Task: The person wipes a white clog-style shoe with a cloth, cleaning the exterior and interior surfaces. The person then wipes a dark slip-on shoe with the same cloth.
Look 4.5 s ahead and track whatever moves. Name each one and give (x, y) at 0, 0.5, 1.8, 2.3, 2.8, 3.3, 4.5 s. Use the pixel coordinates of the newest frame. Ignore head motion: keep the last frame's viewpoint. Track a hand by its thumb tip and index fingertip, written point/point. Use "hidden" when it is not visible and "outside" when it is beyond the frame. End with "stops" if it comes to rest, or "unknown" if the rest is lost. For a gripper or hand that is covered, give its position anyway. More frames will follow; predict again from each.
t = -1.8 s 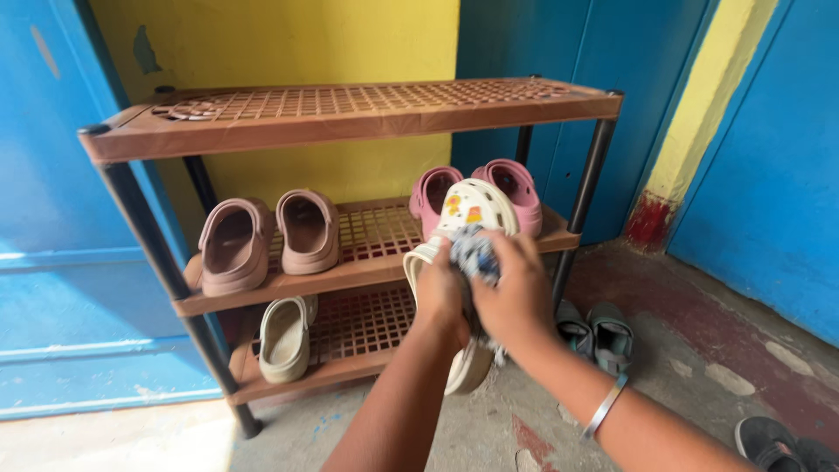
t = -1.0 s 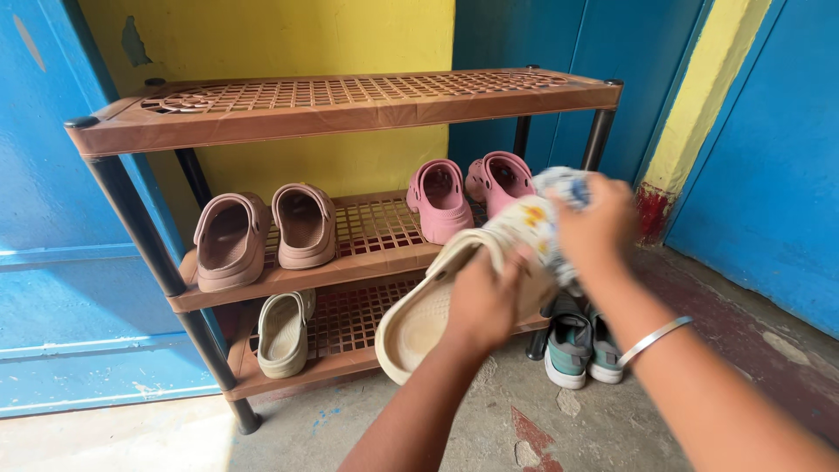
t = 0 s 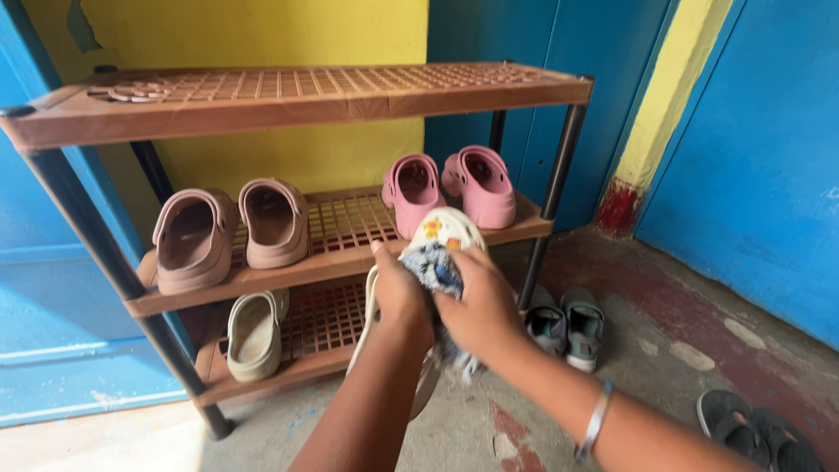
white clog with charms: (422, 295) (411, 297) (428, 304) (434, 285) (406, 262) (421, 307) (428, 274)
blue-grey cloth: (438, 275) (489, 235) (460, 250) (523, 211) (497, 215) (508, 246) (504, 251)
left hand: (382, 244)/(429, 244) (480, 244)/(473, 260) (415, 237)/(469, 242) (510, 258)/(485, 277) (444, 218)/(436, 236) (424, 221)/(456, 249) (478, 281)/(479, 278)
right hand: (445, 283)/(452, 245) (492, 246)/(506, 224) (457, 263)/(463, 234) (499, 196)/(504, 183) (486, 222)/(520, 191) (489, 239)/(500, 218) (492, 250)/(482, 232)

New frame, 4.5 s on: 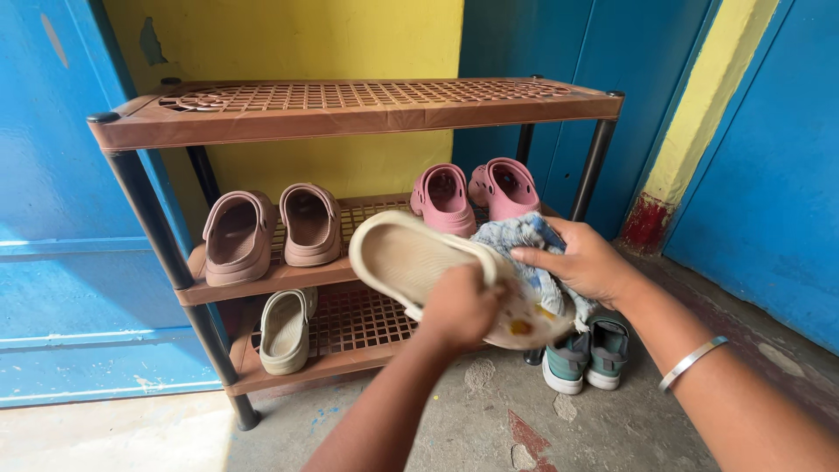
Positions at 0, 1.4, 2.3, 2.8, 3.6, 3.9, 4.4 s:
white clog with charms: (452, 275) (455, 273) (440, 269) (487, 274) (436, 247) (451, 225) (485, 231)
blue-grey cloth: (527, 256) (567, 223) (484, 257) (538, 208) (486, 260) (507, 243) (539, 263)
left hand: (501, 283)/(501, 281) (493, 246)/(488, 260) (423, 210)/(461, 206) (501, 237)/(512, 232) (430, 204)/(467, 200) (472, 198)/(503, 203) (483, 264)/(445, 243)
right hand: (515, 254)/(506, 237) (550, 199)/(551, 204) (474, 257)/(475, 244) (523, 199)/(529, 188) (476, 295)/(484, 225) (488, 271)/(513, 217) (525, 265)/(550, 228)

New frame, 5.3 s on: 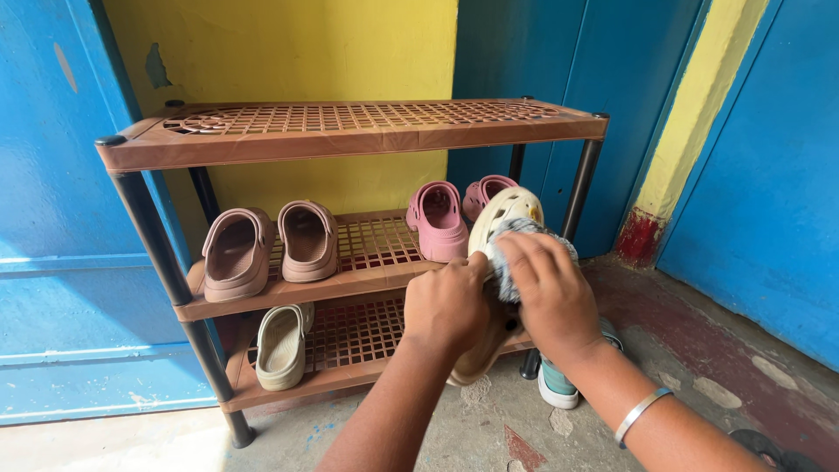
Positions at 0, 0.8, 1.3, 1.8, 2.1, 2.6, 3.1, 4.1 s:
white clog with charms: (496, 282) (487, 296) (488, 274) (490, 259) (478, 273) (452, 248) (444, 320) (509, 283)
blue-grey cloth: (522, 256) (500, 257) (535, 285) (535, 256) (515, 263) (520, 258) (506, 265) (538, 331)
left hand: (480, 288)/(474, 277) (483, 298)/(485, 288) (481, 293)/(478, 281) (474, 281)/(472, 268) (480, 297)/(444, 285) (441, 280)/(418, 273) (461, 277)/(452, 274) (482, 371)/(464, 255)
right hand: (529, 280)/(501, 239) (524, 286)/(488, 252) (528, 289)/(543, 261) (520, 277)/(530, 242) (523, 293)/(521, 240) (533, 290)/(530, 233) (526, 285)/(492, 255) (530, 301)/(521, 305)

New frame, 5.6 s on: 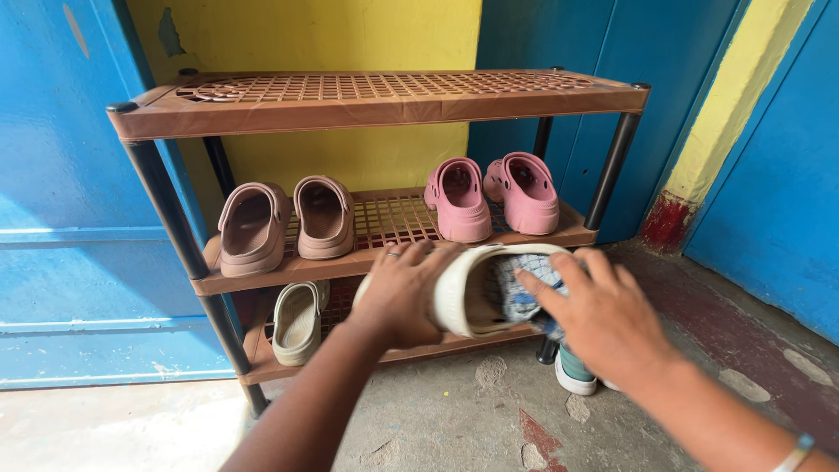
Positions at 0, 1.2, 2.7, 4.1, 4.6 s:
white clog with charms: (461, 288) (466, 300) (457, 301) (468, 320) (464, 348)
blue-grey cloth: (527, 286) (509, 315) (519, 300) (540, 288) (504, 281)
left hand: (439, 334)/(457, 240) (441, 336)/(468, 252) (431, 343)/(457, 253) (442, 355)/(481, 268) (475, 317)/(458, 288)
right hand: (565, 300)/(518, 270) (511, 347)/(500, 312) (532, 317)/(504, 310) (541, 310)/(535, 251) (540, 298)/(502, 273)

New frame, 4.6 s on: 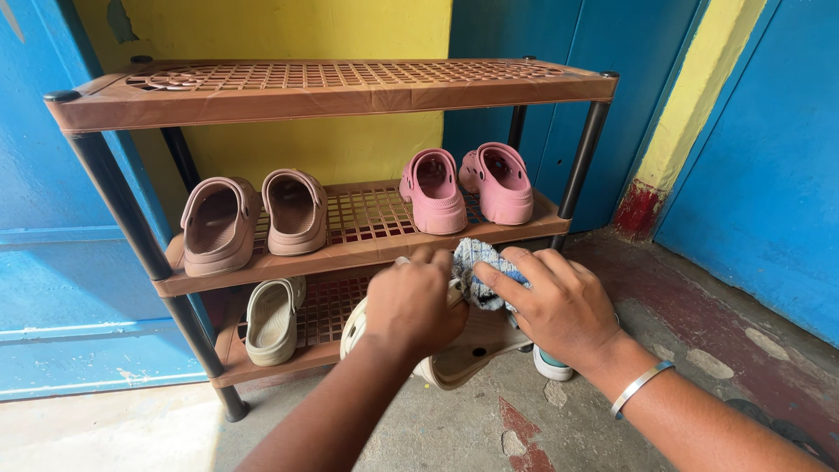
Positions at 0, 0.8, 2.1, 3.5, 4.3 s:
white clog with charms: (443, 341) (471, 332) (452, 340) (463, 284) (495, 306)
blue-grey cloth: (482, 273) (488, 253) (509, 277) (526, 230) (486, 258)
left hand: (454, 309)/(437, 280) (469, 302)/(456, 290) (446, 302)/(437, 318) (450, 271)/(442, 272) (474, 290)/(438, 267)
right hand: (518, 289)/(480, 265) (519, 277)/(489, 241) (499, 298)/(510, 243) (511, 245)/(546, 198) (518, 292)/(512, 253)

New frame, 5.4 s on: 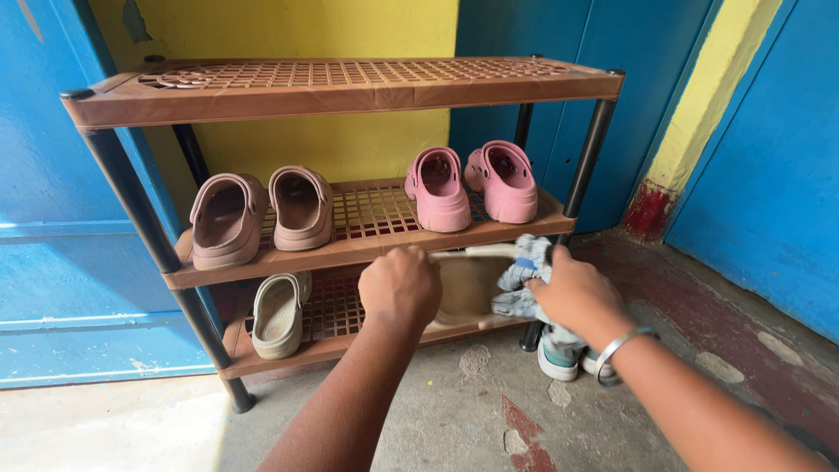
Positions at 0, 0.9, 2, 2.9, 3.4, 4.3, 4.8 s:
white clog with charms: (459, 288) (474, 266) (450, 282) (424, 317) (387, 312) (366, 357) (365, 315)
blue-grey cloth: (528, 279) (492, 236) (485, 214) (493, 293) (460, 380) (427, 394) (402, 339)
left hand: (436, 263)/(417, 279) (462, 216)/(493, 212) (479, 258)/(487, 260) (450, 294)/(457, 292) (373, 282)/(390, 280) (362, 299)/(378, 315) (347, 333)/(342, 328)
right hand: (529, 286)/(557, 259) (497, 267)/(502, 226) (483, 238)/(471, 217) (509, 243)/(509, 241) (441, 330)/(432, 335) (389, 352)/(403, 350) (382, 306)/(395, 305)

